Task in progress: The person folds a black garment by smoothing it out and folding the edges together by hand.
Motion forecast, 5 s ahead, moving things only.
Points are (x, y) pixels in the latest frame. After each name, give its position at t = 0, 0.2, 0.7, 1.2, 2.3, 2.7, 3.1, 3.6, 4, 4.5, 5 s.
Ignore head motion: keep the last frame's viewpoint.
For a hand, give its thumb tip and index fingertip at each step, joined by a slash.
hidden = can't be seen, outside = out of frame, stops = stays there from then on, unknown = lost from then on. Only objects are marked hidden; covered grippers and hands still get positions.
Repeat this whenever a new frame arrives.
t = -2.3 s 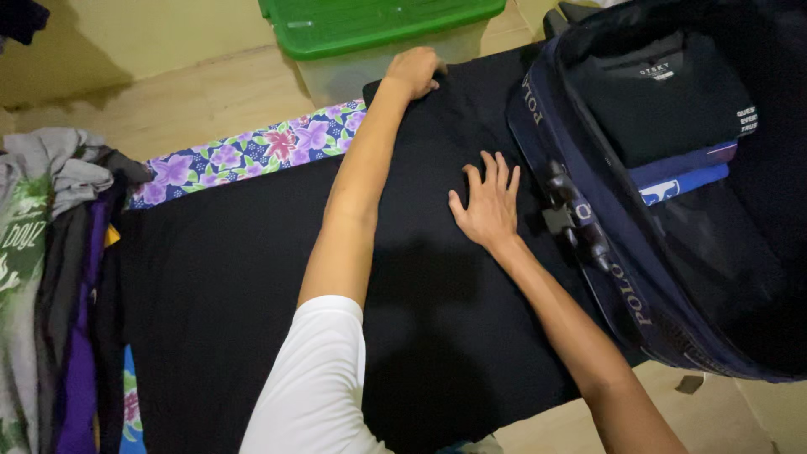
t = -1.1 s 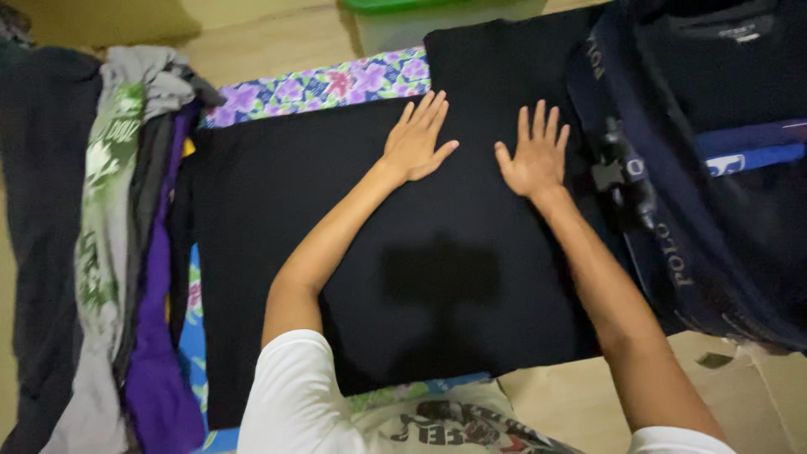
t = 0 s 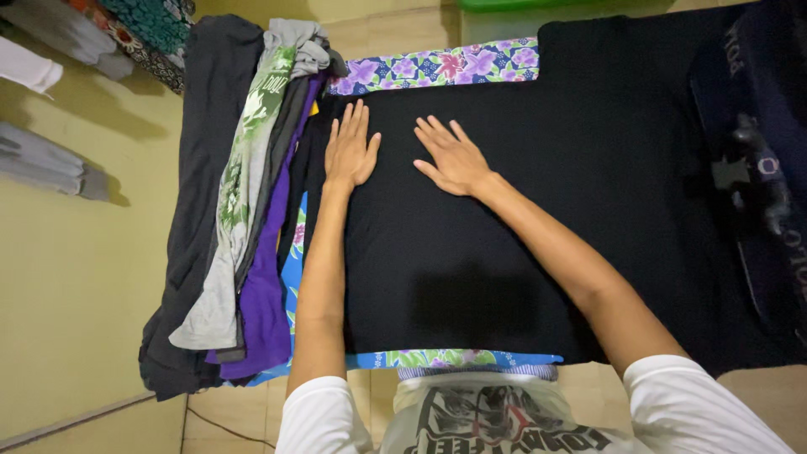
left hand: (378, 135)/(363, 105) (377, 132)/(357, 99) (374, 125)/(354, 92) (554, 163)/(548, 126) (373, 233)/(349, 201) (362, 232)/(338, 199) (368, 232)/(338, 195) (511, 252)/(491, 209) (526, 276)/(509, 230) (431, 299)/(408, 259) (365, 243)/(357, 222)
right hand: (417, 162)/(419, 126) (467, 150)/(475, 112) (593, 136)/(624, 96) (605, 135)/(626, 101) (532, 148)/(560, 115) (390, 225)/(394, 185) (517, 211)/(534, 170) (576, 228)/(590, 190) (604, 261)/(614, 219) (655, 263)/(686, 220) (483, 239)/(489, 206)

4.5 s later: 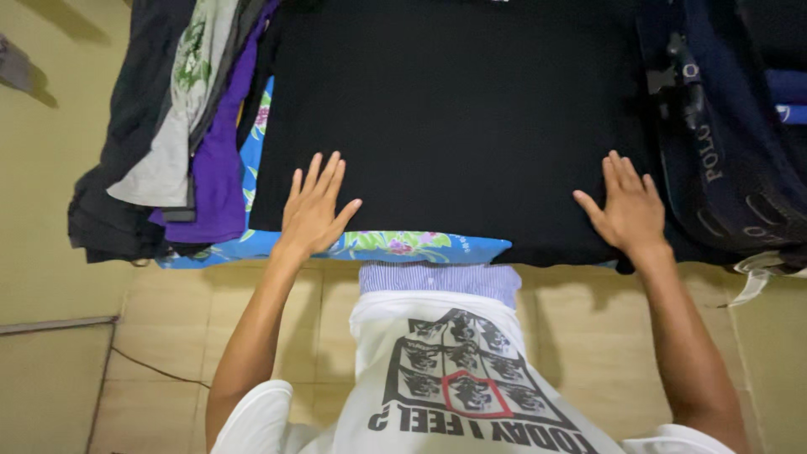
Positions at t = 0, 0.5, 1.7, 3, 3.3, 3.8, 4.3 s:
left hand: (358, 202)/(340, 161) (297, 139)/(291, 117) (340, 113)/(313, 78) (399, 108)/(384, 67) (328, 108)/(308, 70) (318, 110)/(302, 72) (318, 108)/(299, 70)
right hand: (579, 195)/(612, 157) (420, 152)/(430, 120) (530, 121)/(561, 87) (543, 115)/(561, 89) (525, 117)/(548, 85) (354, 150)/(358, 110) (475, 153)/(491, 116)

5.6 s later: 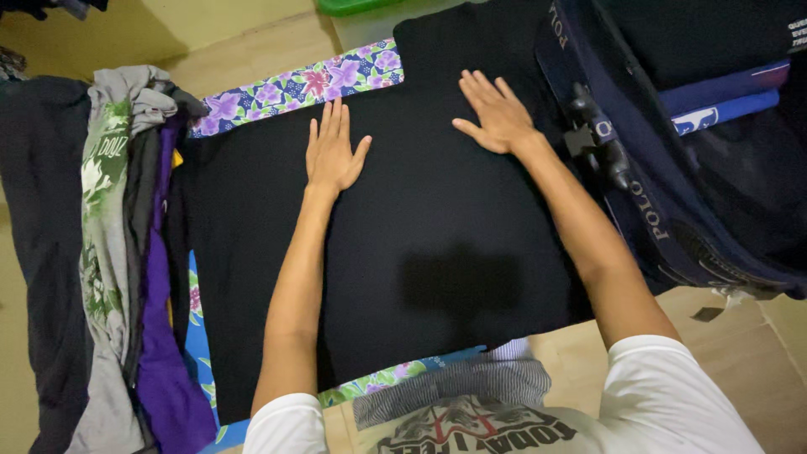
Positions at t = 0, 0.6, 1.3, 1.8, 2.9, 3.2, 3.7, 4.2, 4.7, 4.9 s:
left hand: (368, 138)/(342, 104) (367, 133)/(340, 100) (370, 134)/(348, 97) (449, 212)/(423, 174) (299, 305)/(264, 275) (295, 306)/(258, 278) (440, 298)/(407, 260) (352, 333)/(310, 301) (304, 338)/(260, 310) (298, 309)/(262, 299)
right hand: (455, 124)/(463, 79) (421, 157)/(433, 115) (493, 169)/(514, 130) (500, 162)/(510, 128) (386, 295)/(379, 248) (498, 257)/(506, 210) (447, 287)/(443, 249) (507, 275)/(516, 227) (530, 250)/(553, 204) (536, 233)/(551, 202)

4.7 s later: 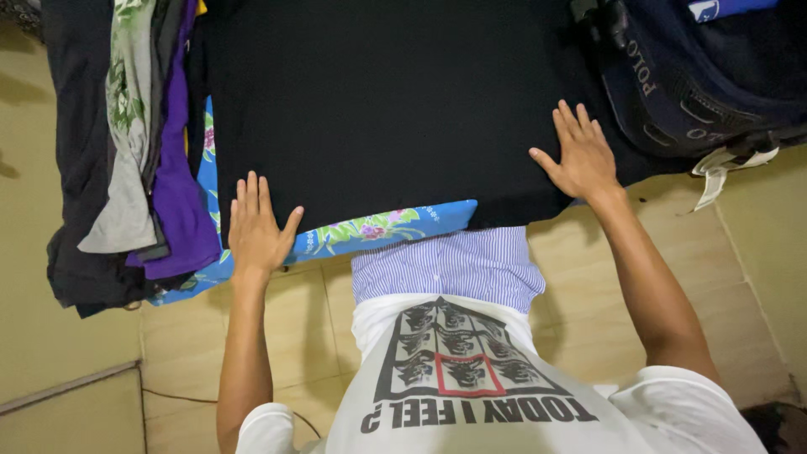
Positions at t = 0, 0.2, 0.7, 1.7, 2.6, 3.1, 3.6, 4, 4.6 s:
black T-shirt: (397, 88) (397, 88) (397, 88) (406, 114) (406, 96) (402, 108) (405, 99) (411, 101) (409, 109)
left hand: (300, 210)/(259, 177) (297, 182)/(262, 169) (379, 30)/(361, 7) outside outside (464, 4)/outside (463, 22)/(458, 6) outside outside
right hand: (531, 153)/(561, 110) (540, 137)/(560, 107) (482, 46)/(496, 9) (468, 2)/outside outside outside (533, 17)/(541, 0) outside outside

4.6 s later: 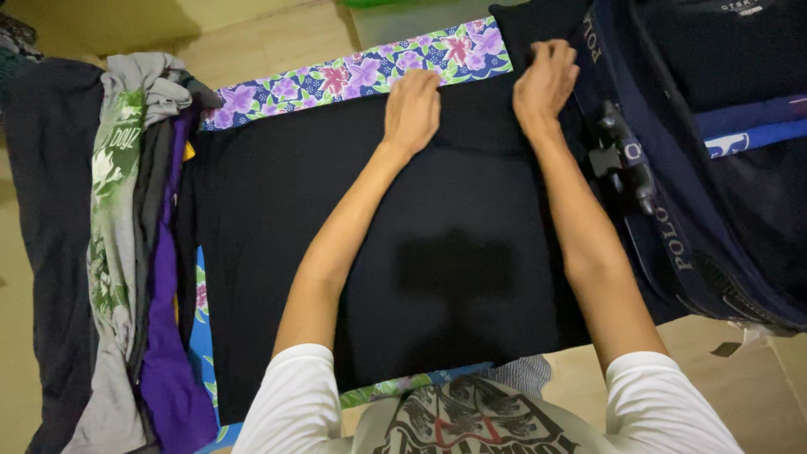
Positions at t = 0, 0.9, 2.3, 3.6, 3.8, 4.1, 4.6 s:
left hand: (436, 97)/(437, 79) (448, 120)/(431, 78) (447, 118)/(428, 75) (468, 138)/(463, 99) (479, 155)/(469, 118) (442, 176)/(421, 134) (352, 210)/(322, 174)
right hand: (536, 66)/(536, 49) (480, 98)/(502, 61) (480, 111)/(494, 72) (488, 155)/(505, 115) (489, 158)/(505, 118) (490, 157)/(507, 118) (447, 186)/(462, 141)

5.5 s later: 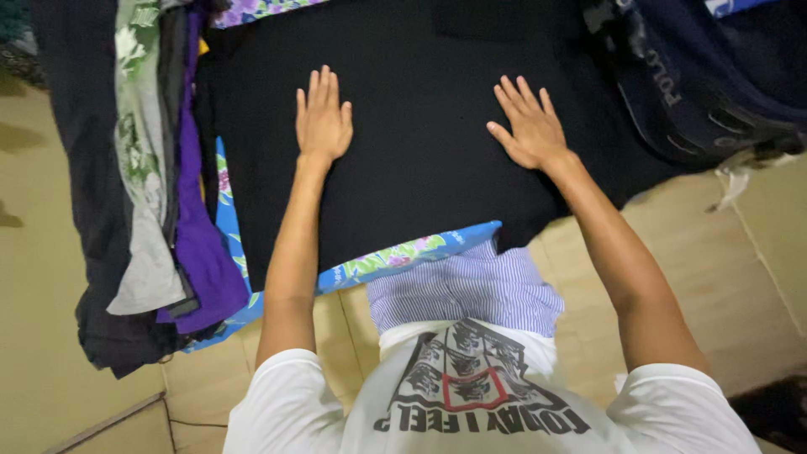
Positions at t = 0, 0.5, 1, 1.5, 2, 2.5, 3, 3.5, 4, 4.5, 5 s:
black T-shirt: (406, 116) (406, 116) (413, 124) (421, 140) (422, 142) (421, 141) (416, 134) (419, 132) (420, 122) (421, 126) (416, 136)
left hand: (348, 106)/(330, 74) (345, 108)/(329, 83) (456, 164)/(452, 155) (522, 232)/(513, 221) (512, 238)/(514, 224) (513, 214)/(517, 202) (511, 222)/(512, 216) (519, 219)/(515, 214) (511, 198)/(512, 193) (520, 225)/(522, 205) (517, 210)/(519, 197)
right hand: (489, 127)/(500, 86) (555, 139)/(566, 99) (608, 186)/(607, 173) (610, 222)/(609, 199) (613, 201)/(611, 196) (631, 191)/(615, 183) (600, 215)/(612, 197) (609, 183)/(607, 179) (584, 155)/(586, 148) (592, 222)/(596, 197) (604, 195)/(599, 189)

